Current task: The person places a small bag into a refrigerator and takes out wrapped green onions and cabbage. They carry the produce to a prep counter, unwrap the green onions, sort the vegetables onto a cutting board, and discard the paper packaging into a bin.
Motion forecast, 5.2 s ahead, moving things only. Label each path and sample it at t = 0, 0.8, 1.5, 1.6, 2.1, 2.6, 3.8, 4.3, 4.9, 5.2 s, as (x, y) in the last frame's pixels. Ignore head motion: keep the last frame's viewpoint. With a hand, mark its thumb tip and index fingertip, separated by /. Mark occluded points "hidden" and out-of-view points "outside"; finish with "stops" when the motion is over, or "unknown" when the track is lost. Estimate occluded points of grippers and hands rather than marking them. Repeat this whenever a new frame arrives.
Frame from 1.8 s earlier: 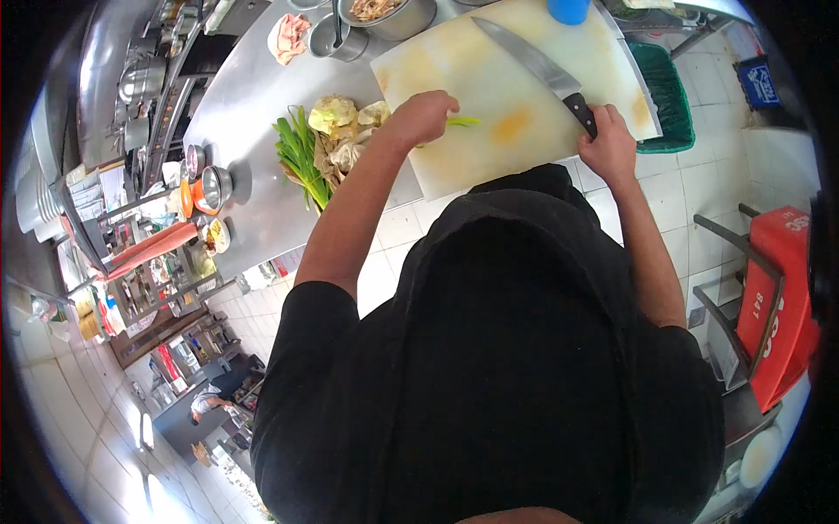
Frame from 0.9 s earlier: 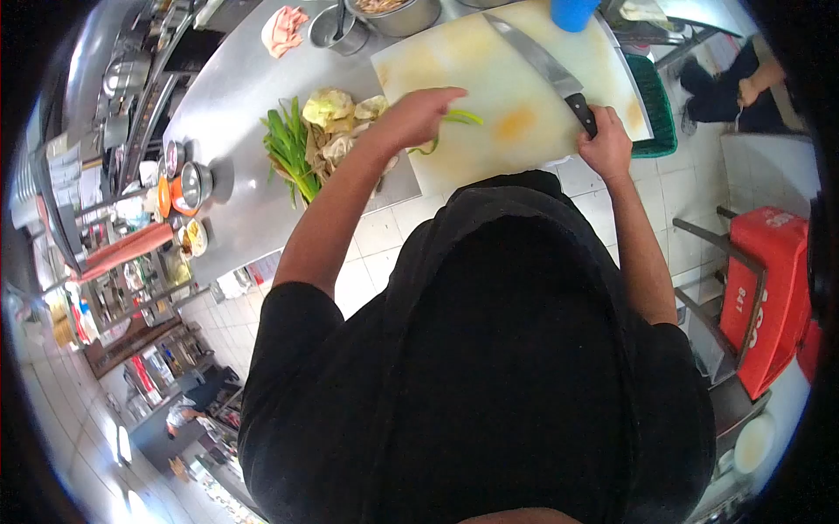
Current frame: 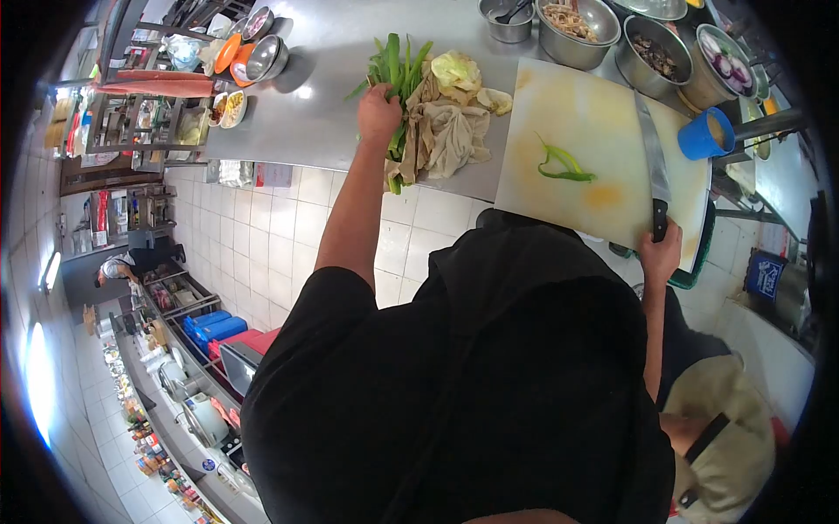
black-handled chef's knife: (655, 168) (661, 172) (665, 177) (665, 178) (664, 178) (664, 178) (681, 193) stops
short pale green onion stalk: (562, 156) (562, 156) (562, 156) (562, 156) (562, 156) (559, 155) (615, 183) stops
curved green onion stalk: (564, 174) (564, 174) (564, 174) (564, 174) (564, 174) (559, 167) (598, 177) stops
long green onion stalk: (384, 79) (561, 123) (537, 135) (530, 131) (519, 126) (543, 156) (556, 173) stops
bent leafy green onion stalk: hidden hidden hidden hidden hidden hidden hidden (384, 57) (467, 60) (541, 150)
left hand: (394, 96)/(387, 85) (540, 141)/(543, 138) (531, 170)/(543, 171) (530, 169)/(540, 168) (535, 149)/(540, 145) (545, 150)/(548, 143) (495, 110)/(484, 96) (374, 71)/(371, 67) (504, 66)/(502, 40) (619, 174)/(627, 164)
right hand: (654, 233)/(668, 216) (655, 235)/(669, 219) (656, 236)/(670, 220) (656, 236)/(670, 220) (634, 214)/(648, 192) (587, 183)/(600, 166) (669, 253)/(686, 231) stops

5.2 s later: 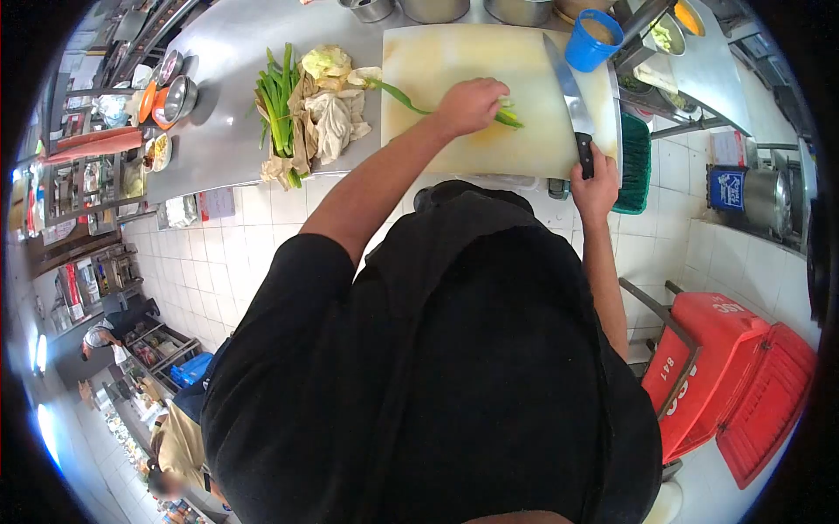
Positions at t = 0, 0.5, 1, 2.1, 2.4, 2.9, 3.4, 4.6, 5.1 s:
crumpled brown paper wrapper: (287, 165) (287, 165) (288, 149) (289, 164) (289, 148) (298, 133) (258, 136) (561, 108) (603, 140)
thin orange rubber band: hidden hidden hidden hidden (288, 178) (327, 173) (317, 119) (608, 68) (659, 103)
left hand: (496, 104)/(502, 91) (324, 99)/(309, 90) (288, 148)/(268, 142) (264, 105)/(270, 103) (241, 107)/(250, 101) (241, 116)/(251, 104) (253, 115)/(263, 109) (270, 108)/(250, 101) (588, 122)/(598, 115)
right hand: (582, 164)/(593, 142) (554, 139)/(561, 123) (282, 119)/(282, 114) (278, 170)/(276, 167) (303, 177)/(303, 176) (346, 174)/(350, 174) (343, 121)/(341, 120) (636, 71)/(628, 64) (680, 106)/(674, 105)

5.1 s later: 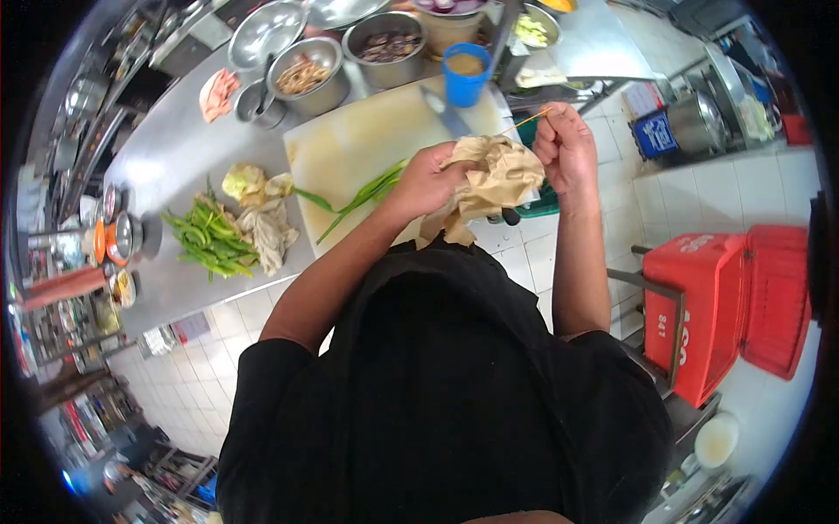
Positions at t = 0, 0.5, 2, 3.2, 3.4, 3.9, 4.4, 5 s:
crumpled brown paper wrapper: (488, 181) (563, 189) (603, 185) (565, 165) (565, 165) hidden hidden hidden
thin orange rubber band: (531, 118) hidden hidden outside hidden hidden hidden hidden
left hand: (471, 168)/(480, 156) (556, 168)/(554, 170) (600, 176)/(591, 160) (505, 174)/(508, 160) (442, 190)/(443, 179) (266, 247)/(266, 242) (209, 270)/(203, 278) (197, 264)/(188, 265)
right hand: (553, 110)/(547, 112) (600, 174)/(599, 172) (607, 196)/(605, 194) outside unknown

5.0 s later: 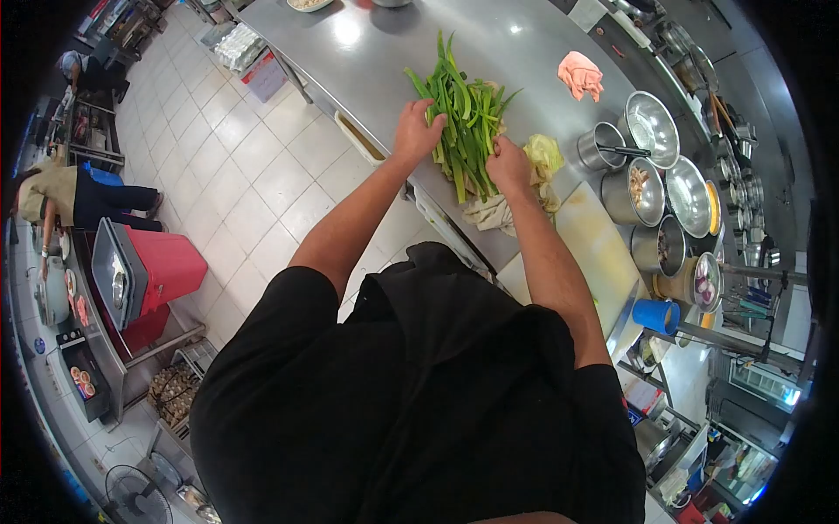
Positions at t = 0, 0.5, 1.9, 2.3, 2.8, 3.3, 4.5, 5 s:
bunch of green onions: (463, 121) (464, 123) (473, 135) (473, 135) (473, 135) (473, 135) (464, 125) (466, 126)
light green onion stalk: (492, 136) (503, 136) (580, 280) (610, 319) hidden hidden hidden hidden
branching green onion stalk: hidden hidden (477, 86) (601, 246) (588, 266) (583, 249) (583, 249) hidden
handful of green onion stalks: hidden hidden hidden hidden hidden hidden (487, 169) (584, 274)
left hand: (443, 118)/(429, 101) (452, 118)/(428, 100) (484, 125)/(484, 97) (585, 284)/(600, 261) (567, 282)/(582, 255) (442, 168)/(431, 150) (439, 140)/(431, 123) (524, 206)/(533, 186)
right hand: (493, 155)/(495, 141) (521, 163)/(523, 151) (605, 322)/(608, 314) (600, 287)/(591, 277) (602, 298)/(610, 293) (573, 267)/(581, 256) (501, 194)/(501, 194) (608, 311)/(607, 306)

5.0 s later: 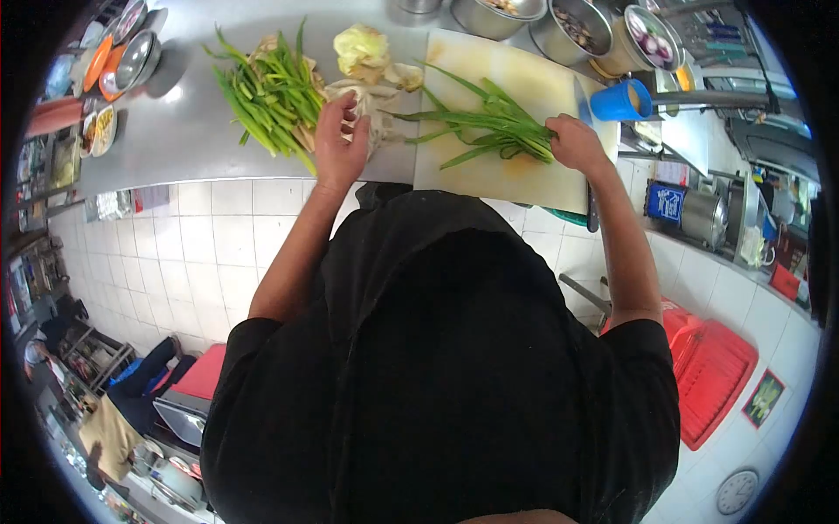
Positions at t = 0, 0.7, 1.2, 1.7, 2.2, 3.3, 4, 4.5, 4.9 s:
bunch of green onions: (271, 94) (271, 94) (273, 94) (268, 109) (263, 102) (256, 88) (284, 96) stops
handful of green onion stalks: hidden hidden hidden hidden hidden (258, 105) (309, 74) (493, 113) (503, 115)
long green onion stalk: hidden hidden hidden hidden hidden hidden hidden (283, 115) (422, 75)
left hand: (365, 120)/(354, 95) (310, 159)/(290, 151) (266, 134)/(246, 129) (258, 138)/(241, 129) (249, 129)/(246, 127) (233, 123)/(243, 114) (271, 121)/(265, 117) (286, 101)/(283, 99) (421, 76)/(419, 74)
right hand: (557, 138)/(552, 132) (547, 143)/(546, 130) (342, 125)/(340, 109) (254, 79)/(257, 71) (280, 146)/(281, 142) (260, 119)/(263, 105) (297, 97)/(299, 99) (535, 131)/(530, 114) (543, 136)/(548, 105)

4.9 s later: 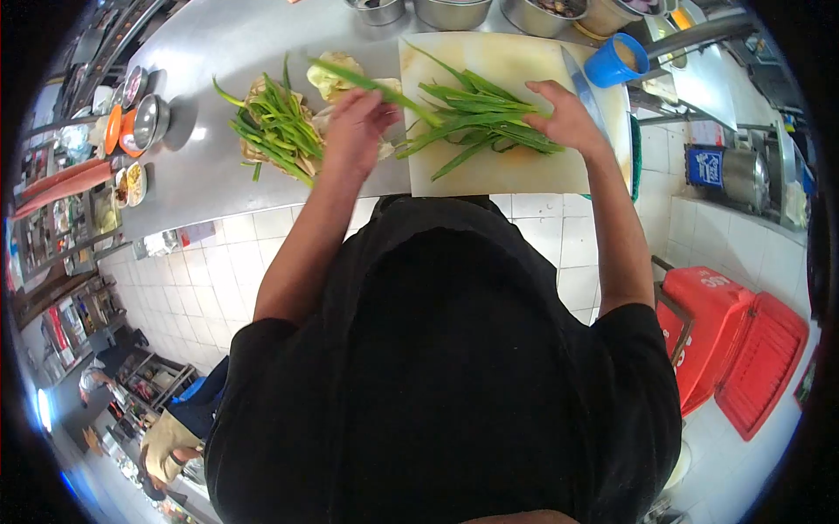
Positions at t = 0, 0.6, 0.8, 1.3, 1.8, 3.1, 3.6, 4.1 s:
brown paper sheet: (269, 136) (269, 136) (269, 136) (269, 136) (269, 136) (281, 149) (273, 167) (267, 161)
long green onion stalk: (380, 90) (445, 128) hidden hidden hidden hidden hidden hidden
handful of green onion stalks: hidden hidden hidden (269, 128) (294, 130) (462, 98) stops
left hand: (374, 93)/(373, 91) (325, 147)/(320, 142) (285, 180)/(280, 177) (268, 166)/(267, 160) (259, 160)/(256, 157) (268, 148)/(259, 144) (261, 167)/(260, 157) (259, 186)/(248, 177)
right hand: (528, 119)/(527, 84) (496, 100)/(493, 83) (358, 116)/(354, 100) (270, 160)/(269, 138) (288, 132)/(289, 131) (508, 50)/(500, 41) (419, 85)/(417, 70) (291, 147)/(297, 135)

